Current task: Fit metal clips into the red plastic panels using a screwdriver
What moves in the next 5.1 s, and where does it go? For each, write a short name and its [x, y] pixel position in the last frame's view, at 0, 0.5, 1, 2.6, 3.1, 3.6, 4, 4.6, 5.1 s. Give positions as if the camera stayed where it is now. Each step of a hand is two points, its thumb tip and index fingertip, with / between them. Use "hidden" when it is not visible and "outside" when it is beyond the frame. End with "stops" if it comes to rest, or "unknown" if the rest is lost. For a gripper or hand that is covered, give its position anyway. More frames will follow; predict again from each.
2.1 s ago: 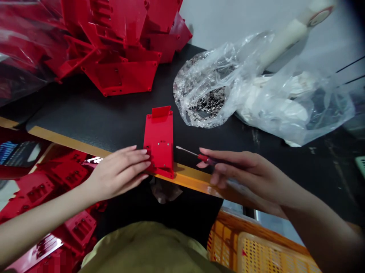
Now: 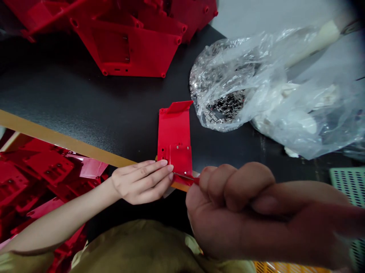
purple-handled screwdriver: [198, 181] [196, 180] [196, 182] [226, 181] [223, 175] [231, 185] [239, 194] [238, 192] [231, 183]
right hand: [207, 169]/[248, 206] [200, 177]/[245, 211] unknown

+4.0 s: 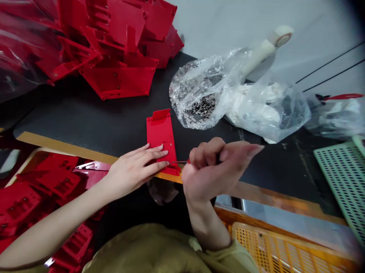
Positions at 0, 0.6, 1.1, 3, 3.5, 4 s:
purple-handled screwdriver: [192, 162] [187, 159] [180, 153] hidden hidden hidden
left hand: [157, 171]/[168, 163] [156, 170]/[169, 163] [157, 171]/[169, 163] [139, 101]/[123, 66] [137, 90]/[137, 76] [110, 76]/[100, 30]
right hand: [260, 139]/[227, 160] [247, 137]/[217, 161] [217, 127]/[203, 153] unknown

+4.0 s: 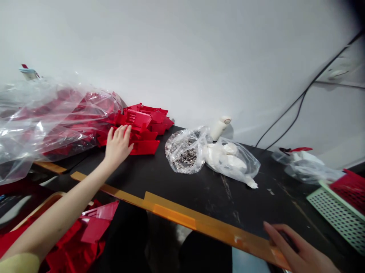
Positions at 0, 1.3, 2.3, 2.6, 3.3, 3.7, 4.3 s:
red plastic panel: [111, 138] [156, 177] [163, 173] [165, 174] [162, 190] stops
small metal clip: hidden [181, 163] [183, 176] [185, 183] [187, 183] [184, 181] [183, 180]
left hand: [134, 143]/[134, 128] [146, 165]/[138, 156] [149, 184]/[146, 166] [158, 178]/[156, 161] [153, 207]/[152, 172] [154, 208]/[154, 180] [154, 207]/[153, 180]

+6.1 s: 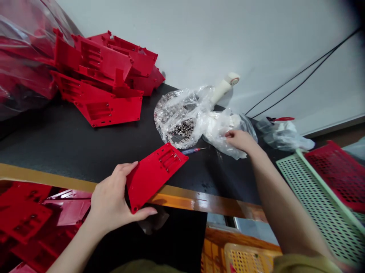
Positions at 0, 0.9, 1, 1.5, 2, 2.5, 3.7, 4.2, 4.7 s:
red plastic panel: [155, 174] [166, 175] [166, 174] [166, 173] [166, 173] [166, 173] [181, 174] [178, 167] [164, 176]
purple-handled screwdriver: [193, 150] [193, 150] [193, 150] [193, 150] [193, 150] [193, 150] [197, 157] [265, 163] hidden
small metal clip: [176, 155] [173, 147] [173, 145] [172, 143] [170, 140] [169, 142] [172, 148] [160, 157] [141, 171]
left hand: [152, 204]/[136, 163] [168, 198]/[152, 172] [167, 195]/[153, 171] [167, 192]/[154, 170] [169, 192]/[154, 170] [168, 191]/[154, 170] [171, 185]/[158, 170] [161, 148]/[154, 153] [144, 182]/[127, 168]

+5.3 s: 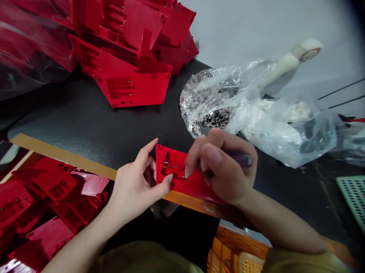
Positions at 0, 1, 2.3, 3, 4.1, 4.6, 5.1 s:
purple-handled screwdriver: [208, 162] [203, 156] hidden [185, 147] [182, 148] [187, 158] [192, 153]
left hand: [168, 175]/[158, 140] [172, 182]/[154, 136] [173, 186]/[162, 144] stops
right hand: [200, 145]/[202, 175] [183, 145]/[201, 154] unknown

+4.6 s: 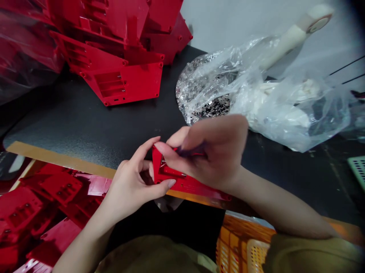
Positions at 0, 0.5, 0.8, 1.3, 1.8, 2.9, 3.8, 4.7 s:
purple-handled screwdriver: [182, 152] [185, 145] [178, 141] [176, 142] [182, 150] [189, 136] [195, 152] [199, 131]
right hand: [159, 154]/[164, 149] [165, 142]/[175, 129] [164, 133]/[175, 121] [163, 140]/[176, 128] [165, 153]/[180, 145] [183, 127]/[200, 122] [177, 140]/[197, 155] [187, 107]/[195, 128]

